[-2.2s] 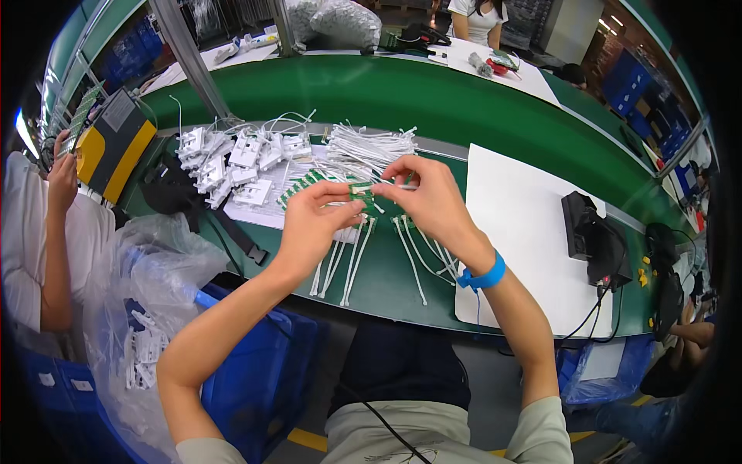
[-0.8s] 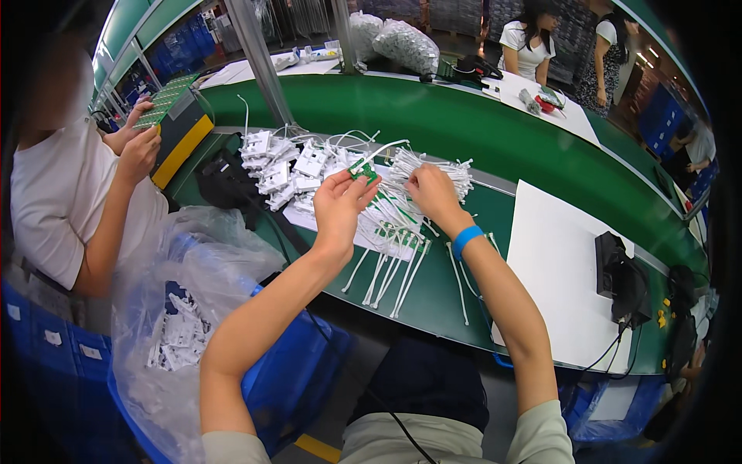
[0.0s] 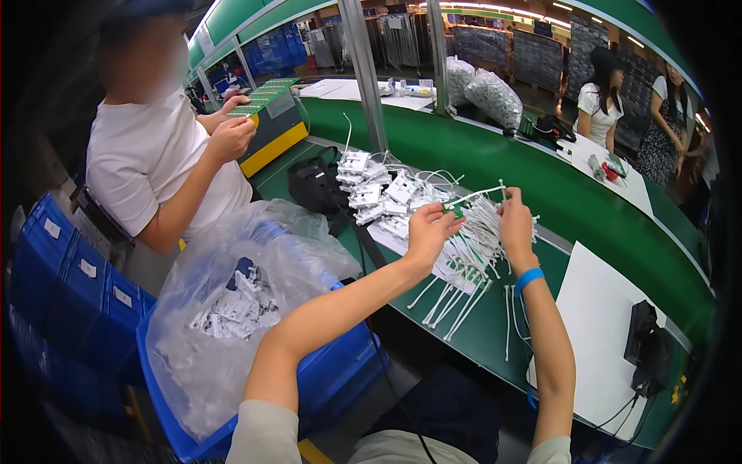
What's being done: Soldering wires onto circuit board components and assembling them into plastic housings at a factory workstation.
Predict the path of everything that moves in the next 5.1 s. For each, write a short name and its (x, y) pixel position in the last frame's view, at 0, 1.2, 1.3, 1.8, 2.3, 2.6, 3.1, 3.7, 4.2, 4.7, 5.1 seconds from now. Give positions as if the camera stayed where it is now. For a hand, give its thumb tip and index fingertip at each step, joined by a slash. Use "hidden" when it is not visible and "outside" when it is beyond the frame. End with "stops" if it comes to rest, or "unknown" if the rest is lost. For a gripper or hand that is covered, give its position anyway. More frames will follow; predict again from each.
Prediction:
small green circuit board with white lead: (450, 208) (461, 210) (461, 210) (461, 212) (463, 211) (472, 214) stops
small green circuit board: (456, 213) (462, 219) (463, 219) (463, 222) (465, 220) (473, 225) stops
white connector wire: (509, 197) (523, 181) (522, 180) (523, 186) (500, 212) (493, 227) (487, 225) (483, 226) (485, 226) (491, 224) (494, 226)
left hand: (451, 212)/(447, 205) (463, 218)/(457, 210) (463, 218)/(457, 209) (465, 221)/(459, 212) (463, 219)/(456, 209) (466, 223)/(466, 215) stops
right hand: (506, 203)/(506, 196) (524, 182)/(523, 183) (524, 182)/(523, 184) (526, 189)/(525, 191) (501, 210)/(502, 207) (488, 225)/(493, 224) (487, 223)/(492, 221) (486, 224)/(487, 219) (486, 223)/(490, 221) (483, 223)/(492, 222) (482, 225)/(492, 227)

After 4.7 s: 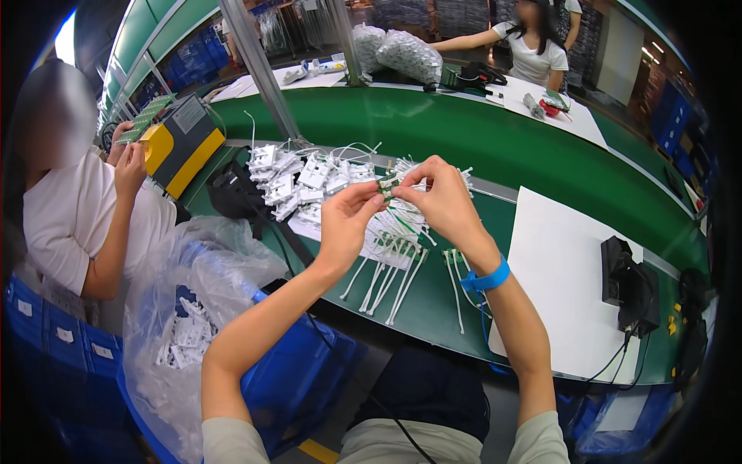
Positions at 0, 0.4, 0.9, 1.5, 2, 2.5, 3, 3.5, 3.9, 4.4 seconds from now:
small green circuit board with white lead: (386, 183) (387, 184) (391, 185) (391, 186) (397, 197) (427, 214) (439, 251) (439, 258) (449, 256) (446, 258)
small green circuit board: (387, 194) (388, 195) (390, 196) (393, 197) (398, 208) (421, 219) (430, 260) (429, 271) (435, 275) (435, 281)
white connector wire: (408, 191) (412, 193) (414, 194) (416, 194) (420, 204) (447, 261) (459, 307) (458, 308) (468, 315) (469, 319)
left hand: (379, 196)/(380, 184) (379, 197)/(380, 184) (383, 198)/(383, 186) (387, 199)/(387, 188) (388, 206)/(391, 197) (411, 226)/(419, 221) (432, 270)/(436, 274) (432, 280)/(428, 288) (434, 280)/(435, 286) (435, 284)/(434, 291)
right hand: (398, 192)/(409, 188) (397, 195)/(411, 193) (397, 196)/(409, 192) (400, 195)/(415, 191) (411, 206)/(430, 196) (427, 220)/(435, 222) (444, 250)/(449, 270) (435, 257)/(446, 276) (434, 259)/(435, 281) (430, 261)/(431, 281)

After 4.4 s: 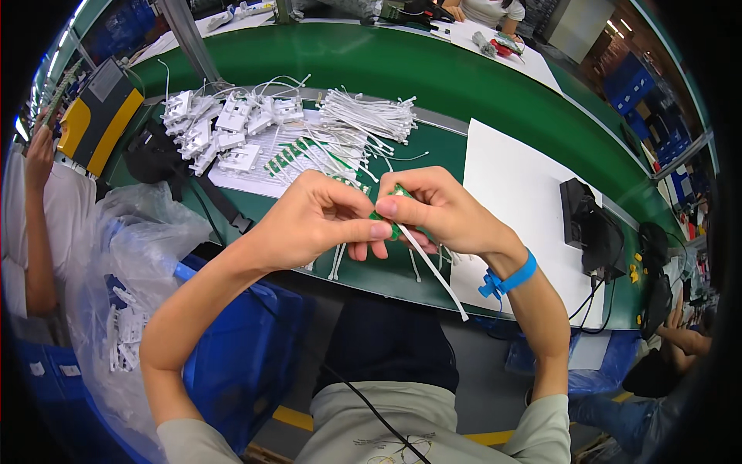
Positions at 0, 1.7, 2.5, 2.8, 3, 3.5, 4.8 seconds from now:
small green circuit board with white lead: (398, 195) (501, 153) (421, 153) (415, 175) (430, 182) (504, 157) (552, 190)
small green circuit board: (386, 225) hidden (411, 154) (403, 177) (414, 184) (404, 163) (414, 161)
white connector wire: (435, 271) hidden (435, 213) (434, 273) (447, 278) (426, 213) (432, 205)
left hand: (386, 230)/(386, 238) (455, 143)/(435, 144) (418, 164)/(409, 174) (408, 187)/(406, 200) (423, 191)/(421, 202) (408, 162)/(408, 164) (123, 301)/(100, 273)
right hand: (379, 201)/(380, 226) (509, 143)/(497, 161) (423, 150)/(422, 170) (421, 165)/(414, 198) (436, 167)/(430, 201) (513, 139)/(498, 162) (556, 191)/(543, 197)

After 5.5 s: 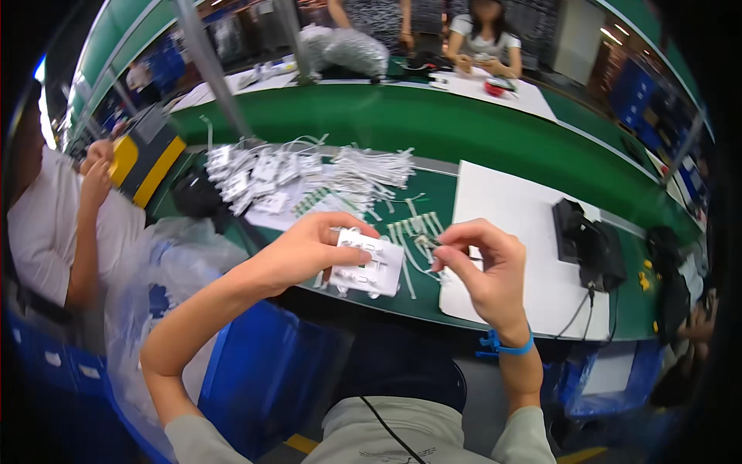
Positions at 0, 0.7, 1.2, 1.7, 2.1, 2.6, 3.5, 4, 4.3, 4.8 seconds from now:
small green circuit board with white lead: (431, 242) (502, 171) (488, 170) (478, 186) (472, 190) (471, 192) (462, 193) (461, 194) (458, 190) (473, 210)
white plastic housing: (368, 263) (473, 178) (449, 194) (453, 202) (460, 207) (464, 210) (454, 209) (453, 208) (453, 208) (459, 223)
left hand: (367, 259)/(371, 235) (479, 175)/(476, 171) (456, 183)/(462, 186) (459, 191)/(459, 182) (448, 181)/(468, 186) (453, 181)/(470, 190) (463, 199)/(459, 194) (461, 198)/(461, 193) (457, 192)/(459, 191) (471, 212)/(467, 211)
right hand: (440, 250)/(438, 240) (505, 179)/(499, 180) (491, 176)/(491, 177) (481, 193)/(486, 188) (479, 198)/(482, 188) (477, 201)/(480, 190) (479, 202)/(477, 189) (481, 205)/(484, 206) (479, 206)/(482, 207) (479, 207)/(476, 208)

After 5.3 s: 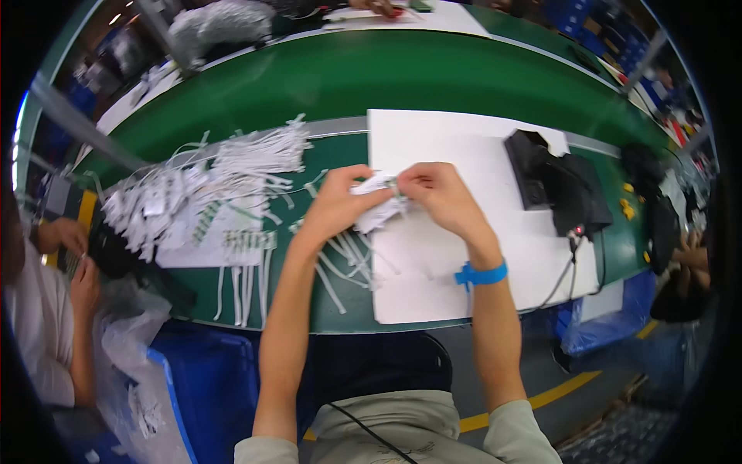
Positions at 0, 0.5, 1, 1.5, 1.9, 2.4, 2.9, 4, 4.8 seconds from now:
small green circuit board with white lead: (393, 186) (409, 176) (417, 166) (413, 165) (413, 166) (419, 164) hidden hidden hidden
white plastic housing: (379, 202) (397, 188) (403, 179) (399, 174) (398, 173) (402, 169) (402, 167) (407, 164) (401, 166)
left hand: (389, 194)/(381, 189) (404, 184)/(395, 179) (408, 177)/(398, 173) (404, 175)/(395, 170) (404, 175)/(394, 170) (406, 169)/(396, 164) stops
right hand: (404, 186)/(400, 187) (415, 172)/(412, 172) (426, 163)/(423, 163) (420, 162)/(415, 163) (419, 161)/(413, 162) (431, 157)/(425, 155) (439, 154)/(433, 151) (441, 151)/(434, 147) (431, 155)/(426, 152)

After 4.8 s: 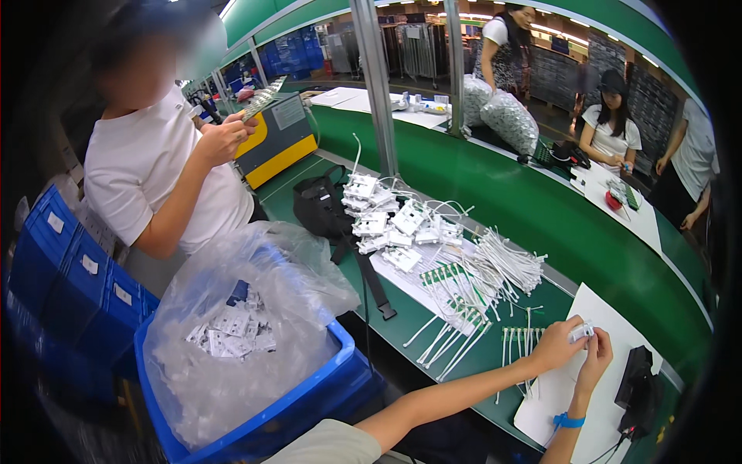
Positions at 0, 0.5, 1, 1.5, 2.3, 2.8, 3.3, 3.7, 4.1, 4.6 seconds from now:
small green circuit board with white lead: hidden (576, 336) (571, 380) (571, 386) (573, 385) (573, 386) (573, 386) (569, 391) stops
white plastic housing: (581, 333) (562, 337) (562, 375) (566, 387) (569, 381) stops
black soldering iron: (645, 384) (645, 384) (645, 384) (645, 384) (645, 384) (647, 379) (644, 420) (611, 416) (597, 427) (595, 424)
left hand: (585, 337)/(581, 328) (571, 337)/(567, 322) (567, 381)/(575, 360) (569, 398)/(573, 386) (561, 397)/(568, 388) (560, 397)/(568, 388) (560, 398)/(568, 391) (553, 401)/(561, 395) stops
right hand: (595, 335)/(593, 331) (582, 338)/(578, 334) (574, 382)/(572, 382) (573, 389)/(574, 391) (632, 382)/(642, 387) (647, 370)/(649, 372) (648, 412)/(649, 411) (618, 408)/(613, 412) (604, 420)/(599, 425) (601, 417)/(598, 421)

